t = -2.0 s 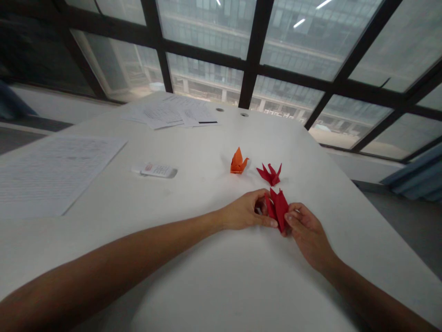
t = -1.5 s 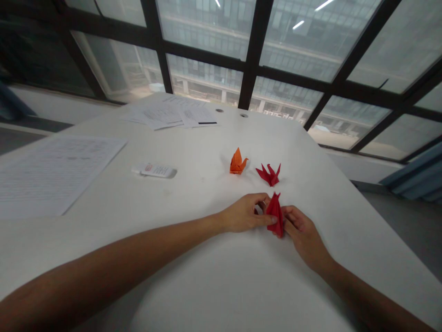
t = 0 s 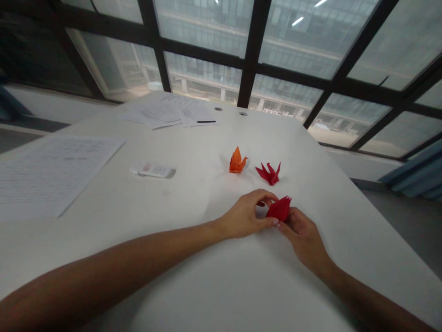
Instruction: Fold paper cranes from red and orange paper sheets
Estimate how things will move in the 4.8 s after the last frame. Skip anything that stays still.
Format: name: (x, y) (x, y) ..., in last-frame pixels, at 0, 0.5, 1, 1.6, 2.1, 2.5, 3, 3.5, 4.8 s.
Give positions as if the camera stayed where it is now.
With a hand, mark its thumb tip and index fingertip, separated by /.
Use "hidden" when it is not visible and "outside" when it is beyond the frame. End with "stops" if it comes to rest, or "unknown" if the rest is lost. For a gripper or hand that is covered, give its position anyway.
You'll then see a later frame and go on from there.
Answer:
red origami paper: (279, 209) (286, 233) (281, 209) (277, 209) (276, 210) (269, 204) (269, 210) (283, 216) (275, 205)
left hand: (279, 224)/(277, 203) (272, 221)/(277, 227) (280, 219)/(280, 203) (276, 215)/(269, 208) (278, 203)/(267, 208) (260, 181)/(254, 191) (262, 182)/(255, 191) (271, 208)/(265, 188) (274, 203)/(267, 206)
right hand: (275, 222)/(276, 213) (280, 227)/(282, 221) (282, 214)/(285, 205) (282, 213)/(284, 216) (281, 215)/(285, 213) (282, 221)/(285, 218) (281, 221)/(278, 219) (289, 218)/(287, 216) (278, 214)/(273, 207)

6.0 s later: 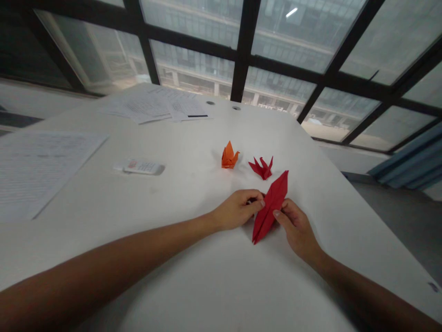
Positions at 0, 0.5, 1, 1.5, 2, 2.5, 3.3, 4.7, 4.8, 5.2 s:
red origami paper: (271, 207) (267, 207) (268, 210) (269, 217) (267, 225) (268, 216) (272, 215) (257, 214) (254, 211) (270, 209)
left hand: (268, 205)/(263, 212) (266, 207)/(260, 198) (264, 211)/(269, 174) (266, 212)/(272, 199) (262, 210)/(264, 207) (266, 205)/(264, 182) (271, 217)/(266, 205) (261, 211)/(251, 205) (261, 210)/(252, 205) (270, 206)/(270, 197)
right hand: (273, 210)/(274, 214) (272, 211)/(279, 210) (274, 212)/(280, 192) (274, 210)/(274, 206) (272, 212)/(275, 209) (272, 211)/(281, 200) (275, 213)/(280, 205) (267, 229)/(268, 226) (269, 229)/(268, 231) (284, 212)/(282, 200)

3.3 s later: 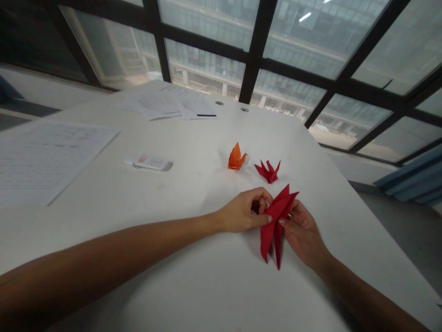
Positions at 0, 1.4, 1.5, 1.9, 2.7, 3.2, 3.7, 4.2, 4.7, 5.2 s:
red origami paper: (276, 219) (261, 217) (259, 214) (275, 213) (273, 212) (270, 208) (274, 207) (282, 199) stops
left hand: (276, 222)/(271, 209) (266, 214)/(256, 208) (266, 214)/(256, 208) (275, 210)/(275, 201) (277, 223)/(274, 193) (270, 200)/(268, 184) (275, 218)/(269, 190) (282, 222)/(269, 216) (277, 204)/(263, 208) (268, 214)/(255, 205)
right hand: (280, 218)/(285, 210) (271, 233)/(272, 231) (273, 233)/(273, 236) (289, 217)/(288, 205) (282, 209)/(285, 209) (278, 209)/(279, 210) unknown

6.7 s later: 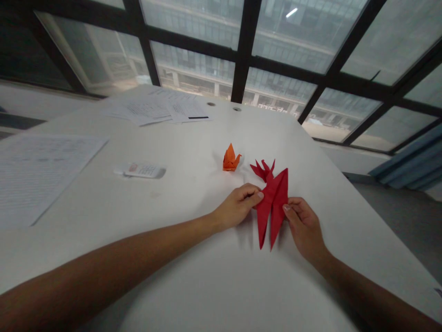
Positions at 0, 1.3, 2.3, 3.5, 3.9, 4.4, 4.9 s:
red origami paper: (272, 203) (266, 210) (274, 212) (274, 215) (274, 215) (270, 206) (273, 203)
left hand: (267, 194)/(260, 205) (259, 209)/(260, 187) (260, 213)/(268, 198) (263, 216)/(268, 205) (263, 217)/(270, 208) (251, 206)/(263, 196) (262, 195)/(264, 199)
right hand: (283, 206)/(283, 206) (278, 212)/(280, 203) (269, 216)/(281, 200) (273, 214)/(282, 216) (279, 214)/(282, 217) (290, 204)/(294, 201) (287, 203)/(286, 205)

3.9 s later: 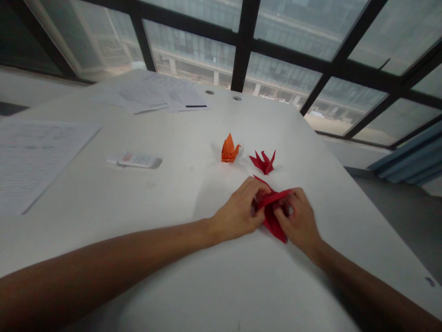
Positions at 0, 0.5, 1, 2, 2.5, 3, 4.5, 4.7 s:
red origami paper: (272, 207) (269, 198) (272, 195) (272, 207) (260, 209) (258, 205) (268, 212) (267, 210)
left hand: (261, 209)/(269, 199) (249, 197)/(262, 188) (261, 186)/(263, 190) (272, 209)/(268, 199) (272, 203)/(260, 201) (258, 196)/(257, 195) (265, 204)/(259, 201) (264, 208)/(258, 199)
right hand: (277, 205)/(281, 208) (289, 196)/(293, 193) (286, 195)/(285, 197) (277, 215)/(282, 198) (265, 235)/(268, 209) (274, 208)/(274, 203) (276, 202)/(272, 212) (275, 201)/(271, 210)

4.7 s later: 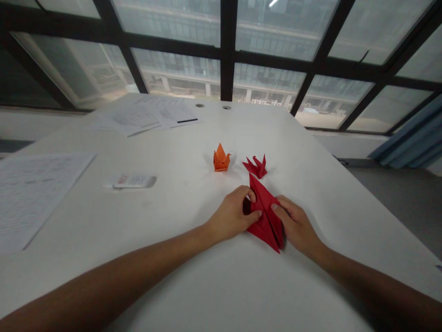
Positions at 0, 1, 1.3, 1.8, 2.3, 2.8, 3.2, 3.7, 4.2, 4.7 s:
red origami paper: (264, 215) (262, 213) (264, 210) (265, 207) (259, 210) (262, 206) (258, 205) (255, 211) (259, 211) (259, 203)
left hand: (261, 213)/(254, 205) (253, 203)/(258, 196) (261, 211)/(256, 198) (254, 216)/(257, 193) (251, 205)/(250, 190) (250, 200)/(251, 196) (245, 199)/(250, 180) (239, 197)/(246, 186) (237, 193)/(244, 193) (249, 195)/(244, 189)
right hand: (272, 205)/(268, 214) (275, 205)/(276, 209) (276, 204)/(279, 206) (276, 213)/(277, 199) (274, 212)/(275, 201) (273, 210)/(275, 199) (271, 214)/(273, 202) (272, 209)/(273, 197) (283, 203)/(277, 200) (280, 201)/(275, 200)

